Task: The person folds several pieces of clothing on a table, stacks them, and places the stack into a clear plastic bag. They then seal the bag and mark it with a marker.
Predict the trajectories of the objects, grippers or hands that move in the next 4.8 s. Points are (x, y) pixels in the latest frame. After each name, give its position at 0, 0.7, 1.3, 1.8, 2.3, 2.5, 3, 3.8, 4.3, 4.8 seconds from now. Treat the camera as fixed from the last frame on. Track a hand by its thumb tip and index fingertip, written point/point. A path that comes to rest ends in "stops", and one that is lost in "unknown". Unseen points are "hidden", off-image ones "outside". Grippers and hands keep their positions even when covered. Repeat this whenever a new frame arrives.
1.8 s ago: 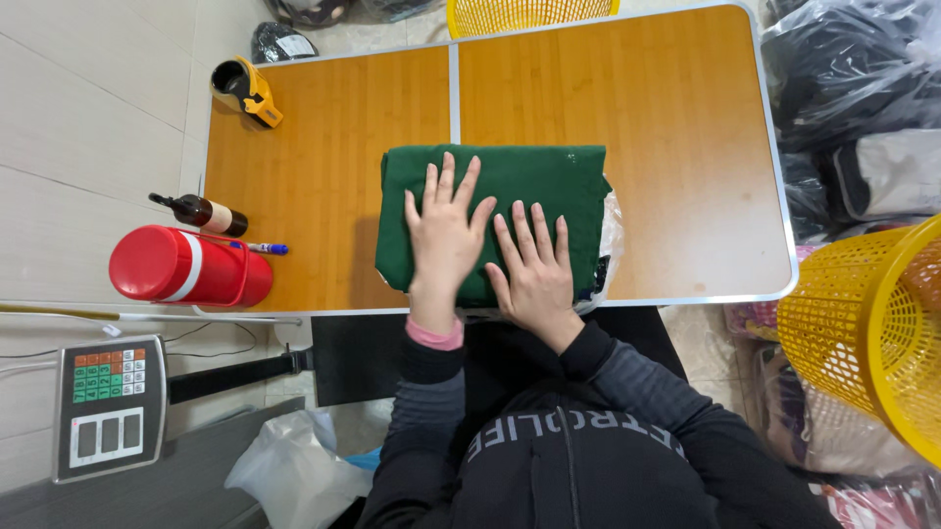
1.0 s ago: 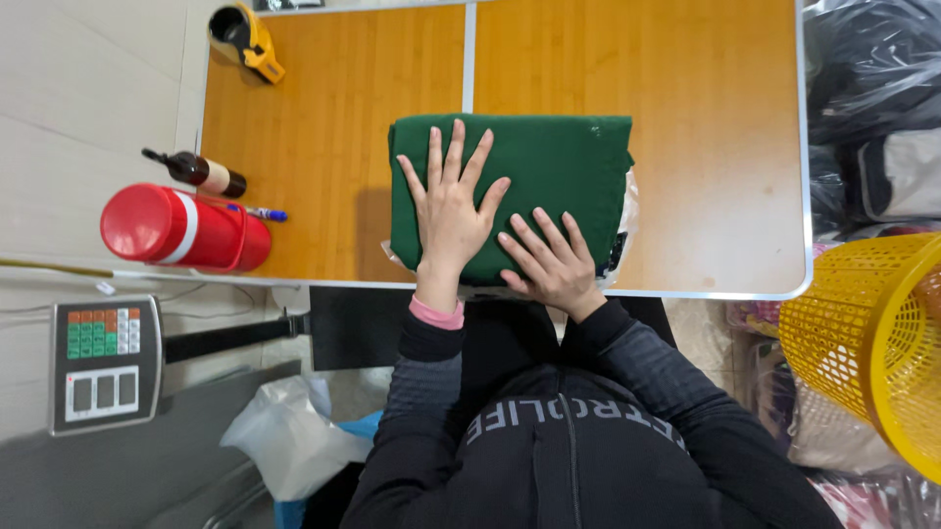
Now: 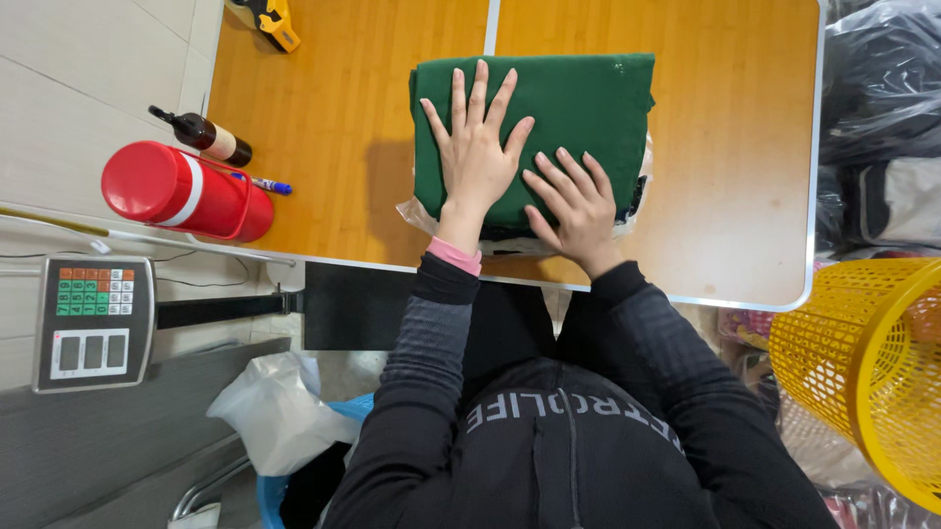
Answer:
clear plastic bag: (641, 184) (647, 159) stops
right hand: (529, 199)/(528, 171) (530, 101)/(548, 56) (536, 100)/(553, 59) (534, 100)/(552, 59) (537, 97)/(550, 57) (537, 97)/(549, 57) (536, 98)/(551, 58) (538, 96)/(558, 55) stops

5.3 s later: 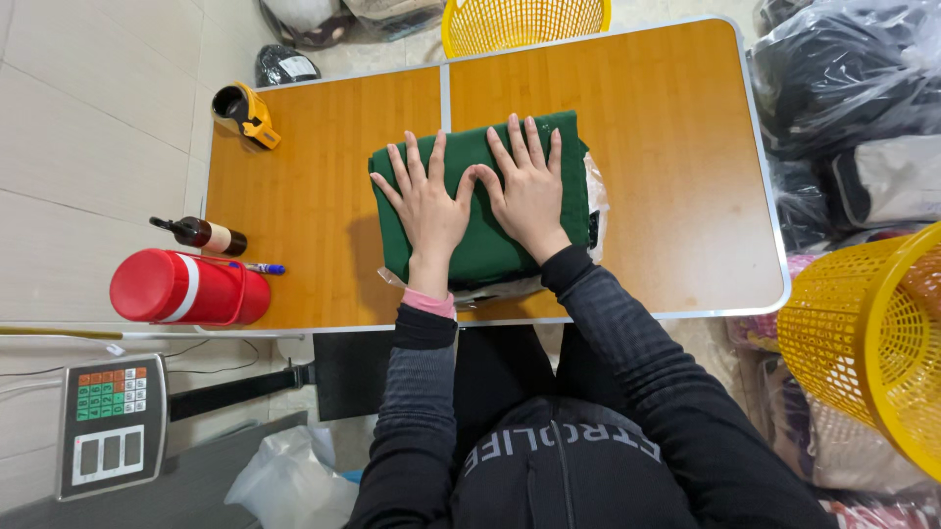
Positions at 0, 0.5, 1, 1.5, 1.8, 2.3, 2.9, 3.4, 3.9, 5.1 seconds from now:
stack of folded clothes with green top: (481, 203) (479, 203) (478, 202) (481, 203) (481, 201) (482, 200) (474, 150) (469, 133) (460, 167) (446, 172)
left hand: (475, 170)/(440, 132) (475, 171)/(440, 132) (475, 173)/(440, 134) (475, 175)/(442, 134) (477, 180)/(443, 133) (478, 177)/(444, 134) (469, 145)/(435, 108) (461, 138)/(431, 105) (452, 162)/(422, 123) (448, 181)/(416, 131)
right hand: (480, 167)/(491, 130) (479, 169)/(492, 131) (480, 169)/(491, 132) (473, 173)/(491, 127) (469, 182)/(488, 125) (486, 173)/(493, 133) (469, 153)/(485, 101) (468, 143)/(481, 97) (485, 181)/(485, 144) (477, 207)/(478, 180)

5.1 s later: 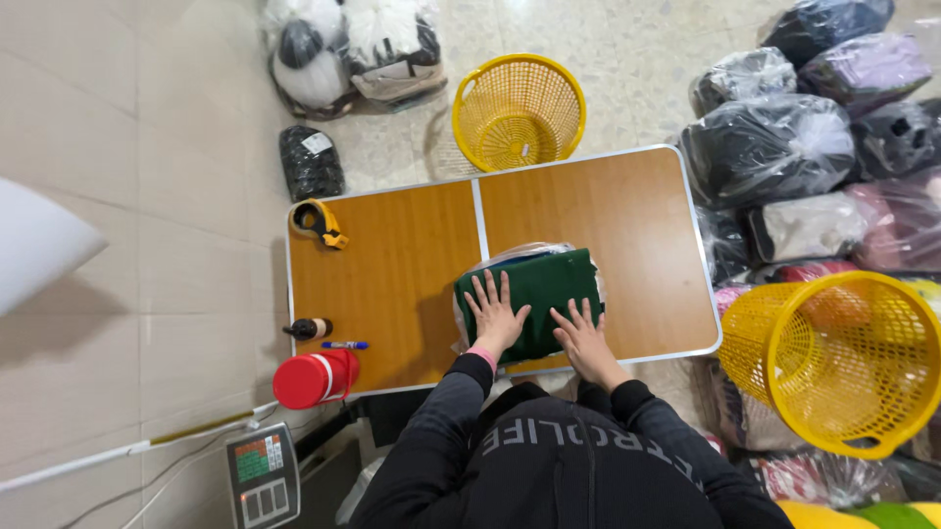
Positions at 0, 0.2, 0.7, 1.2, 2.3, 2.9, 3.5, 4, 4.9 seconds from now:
stack of folded clothes with green top: (529, 304) (532, 304) (533, 308) (546, 301) (545, 296) (542, 292) (535, 285) (537, 290) (545, 299)
clear plastic bag: (537, 250) (537, 250) (537, 250) (537, 250) (537, 250) (537, 250) (584, 249) (599, 264) (605, 277)
left hand: (528, 307)/(501, 272) (531, 308)/(504, 272) (532, 316)/(506, 277) (548, 308)/(529, 274) (562, 307)/(545, 274) (585, 321)/(578, 283) (563, 309)/(597, 281) (565, 317)/(597, 280) (588, 305)/(586, 256)
right hand: (559, 334)/(554, 311) (556, 338)/(552, 313) (553, 330)/(559, 288) (564, 301)/(571, 265) (575, 302)/(577, 268) (598, 262)/(610, 254) (601, 263)/(607, 272) (612, 270)/(616, 282) (610, 251)/(613, 256)

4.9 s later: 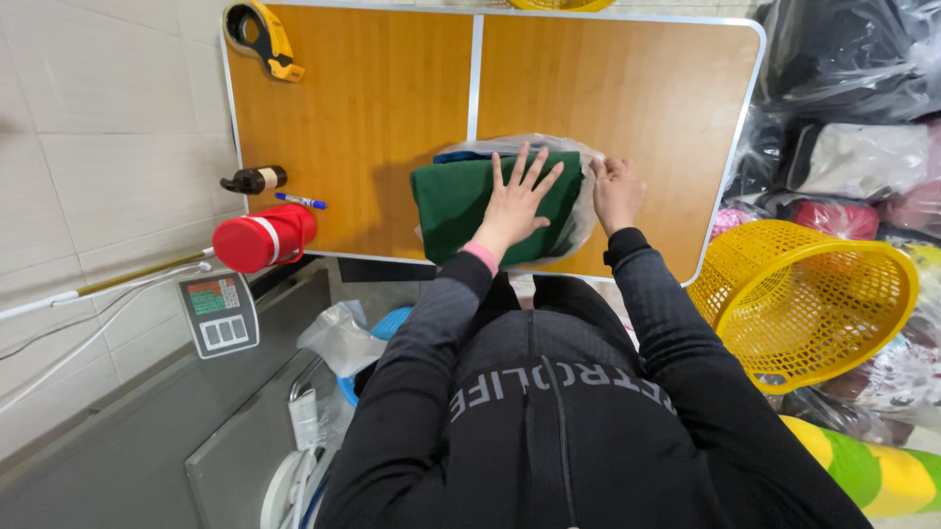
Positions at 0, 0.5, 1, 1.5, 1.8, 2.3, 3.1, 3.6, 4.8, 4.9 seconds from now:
stack of folded clothes with green top: (498, 204) (497, 212) (493, 225) (495, 221) (491, 225) (492, 222) (494, 218) (499, 219) stops
clear plastic bag: (579, 191) (561, 196) (530, 190) (544, 206) (544, 206) (509, 209) (490, 214) (489, 219) (487, 233) (491, 228)
left hand: (547, 222)/(562, 164) (545, 224)/(550, 181) (510, 238)/(496, 200) (451, 240)/(418, 213) (401, 232)/(374, 218) (428, 222)/(410, 218) (406, 232)/(400, 237) (397, 220)/(396, 222) (419, 206)/(383, 184) (411, 212)/(386, 180)
right hand: (596, 160)/(599, 166) (572, 187)/(580, 195) (549, 216)/(544, 169) (483, 259)/(459, 207) (478, 252)/(429, 216) (480, 242)/(434, 210) (474, 232)/(438, 202) (473, 226)/(443, 199) (473, 226)/(448, 200) (476, 222)/(450, 195)

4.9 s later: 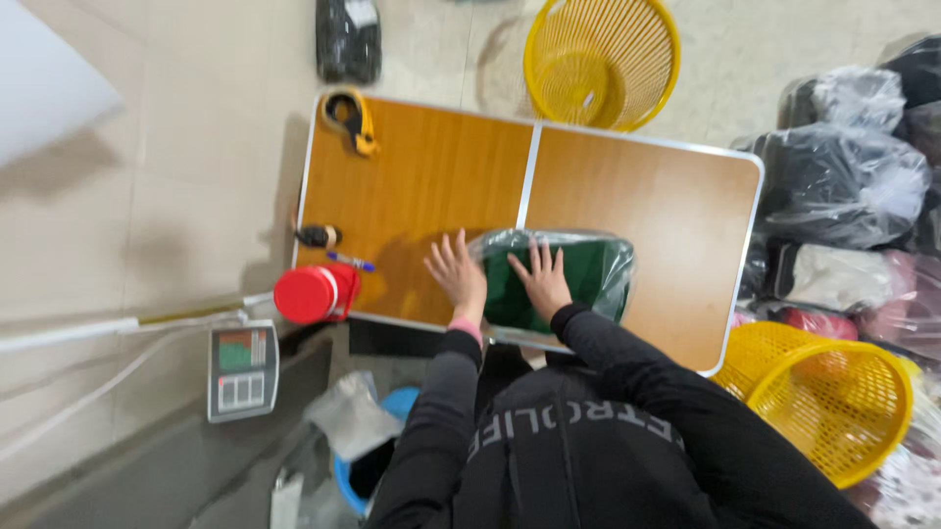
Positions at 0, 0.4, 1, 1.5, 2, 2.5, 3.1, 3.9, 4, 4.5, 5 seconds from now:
stack of folded clothes with green top: (550, 282) (552, 274) (540, 278) (534, 266) (538, 275) (550, 273) (533, 263) stops
clear plastic bag: (550, 282) (551, 275) (546, 283) (551, 279) (570, 294) (606, 301) (565, 281) (536, 277) (539, 273) (531, 270) (540, 261)
left hand: (474, 263)/(459, 231) (488, 295)/(470, 241) (545, 291)/(547, 247) (561, 308)/(571, 266) (572, 314)/(583, 278) (586, 332)/(580, 322) (566, 331)/(567, 327) (487, 311)/(477, 301) (489, 309)/(478, 299) (511, 269)/(499, 265) (527, 249)/(536, 228)
right hand: (530, 279)/(510, 252) (532, 271)/(511, 243) (562, 305)/(552, 268) (593, 317)/(599, 316) (600, 343)/(599, 338) (639, 303)/(637, 302) (578, 316)/(572, 284) (651, 283)/(634, 275) (653, 280)/(635, 270) (545, 314)/(548, 274) (573, 285)/(559, 270)

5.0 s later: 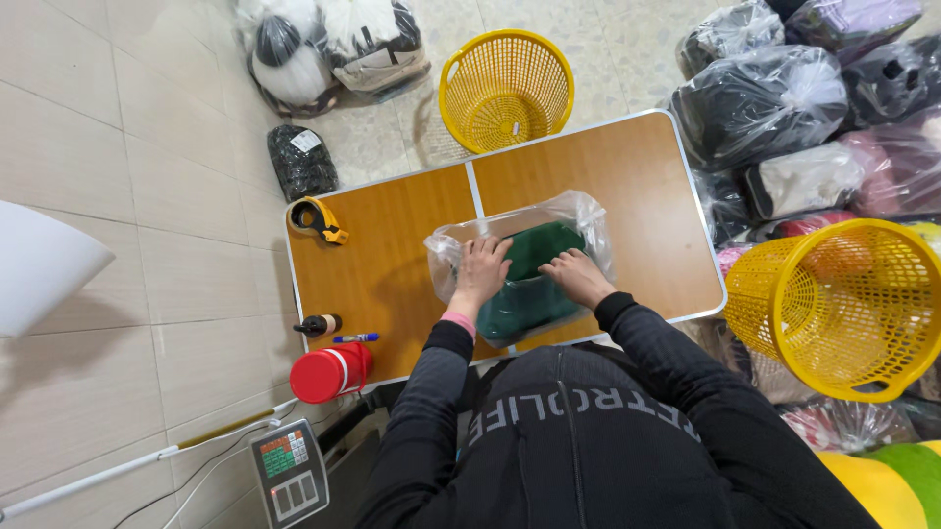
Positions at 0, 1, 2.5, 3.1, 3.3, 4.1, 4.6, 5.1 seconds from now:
clear plastic bag: (522, 267) (521, 251) (531, 252) (530, 255) (528, 257) (539, 251) (542, 257) (544, 269)
left hand: (508, 263)/(508, 243) (509, 225)/(502, 191) (518, 224)/(524, 217) (517, 233)/(520, 225) (516, 233)/(519, 223) (531, 250)/(529, 229) (524, 254)/(526, 240) (495, 273)/(454, 256)
right hand: (561, 278)/(544, 271) (561, 321)/(532, 297) (544, 291)/(526, 261) (548, 286)/(520, 254) (549, 287)/(518, 252) (550, 284)/(520, 242) (552, 288)/(522, 244) (586, 252)/(588, 207)

